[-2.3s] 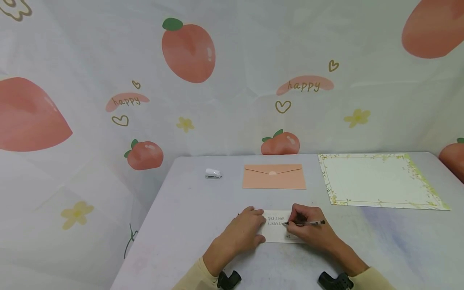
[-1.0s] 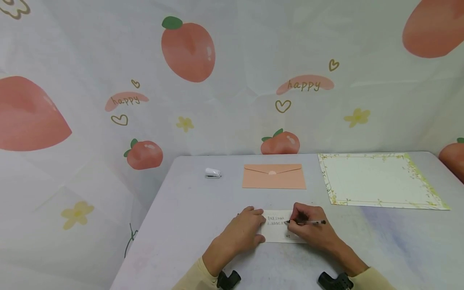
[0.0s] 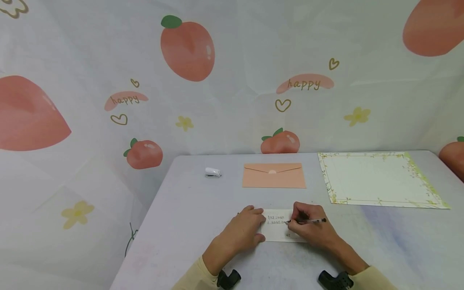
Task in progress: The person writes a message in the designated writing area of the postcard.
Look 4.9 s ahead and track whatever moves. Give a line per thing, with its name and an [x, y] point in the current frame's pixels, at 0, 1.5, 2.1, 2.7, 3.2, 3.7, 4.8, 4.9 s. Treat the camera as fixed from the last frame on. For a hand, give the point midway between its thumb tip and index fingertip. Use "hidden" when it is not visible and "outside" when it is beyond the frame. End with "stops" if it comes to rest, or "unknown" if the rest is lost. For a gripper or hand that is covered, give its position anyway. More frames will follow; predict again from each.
clear pen with black grip: [306, 221] [291, 226] [290, 227] [290, 228] [292, 227] [291, 227] [299, 218] [300, 216]
right hand: [293, 224] [277, 228] [277, 231] [277, 231] [279, 230] [279, 231] [285, 219] [286, 217]

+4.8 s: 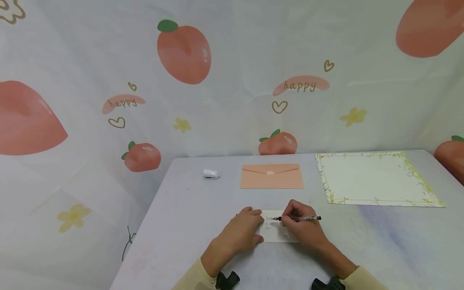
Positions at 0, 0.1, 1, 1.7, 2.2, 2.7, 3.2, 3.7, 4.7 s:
clear pen with black grip: [297, 218] [298, 217] [307, 208] [340, 226] [357, 237] [344, 242] [339, 243] stops
pen cap with black clip: hidden hidden hidden [236, 224] [236, 224] [236, 224] [236, 224] [236, 223] [251, 234]
left hand: [262, 233] [262, 233] [261, 232] [231, 223] [209, 219] [222, 221] [231, 226] [235, 228] [249, 243]
right hand: [283, 220] [284, 218] [292, 210] [323, 227] [339, 239] [327, 244] [322, 245] stops

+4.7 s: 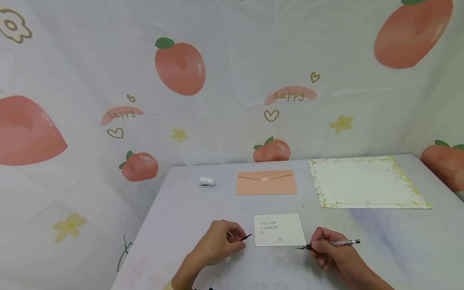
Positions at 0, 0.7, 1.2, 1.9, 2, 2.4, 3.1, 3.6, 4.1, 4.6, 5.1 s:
clear pen with black grip: [328, 245] [319, 251] [313, 252] [305, 256] [305, 257] [304, 257] [304, 261] [298, 262] [288, 266] [289, 268] [293, 262]
pen cap with black clip: [245, 238] [269, 254] [275, 255] [277, 258] [277, 259] [278, 260] [277, 261] [276, 240] [282, 236] [284, 239] [285, 231]
left hand: [243, 247] [266, 264] [272, 264] [275, 266] [275, 267] [277, 268] [276, 268] [274, 240] [282, 232] [283, 235] [275, 237]
right hand: [312, 247] [304, 252] [297, 255] [288, 260] [288, 261] [290, 262] [299, 260] [295, 262] [287, 271] [287, 268] [294, 264]

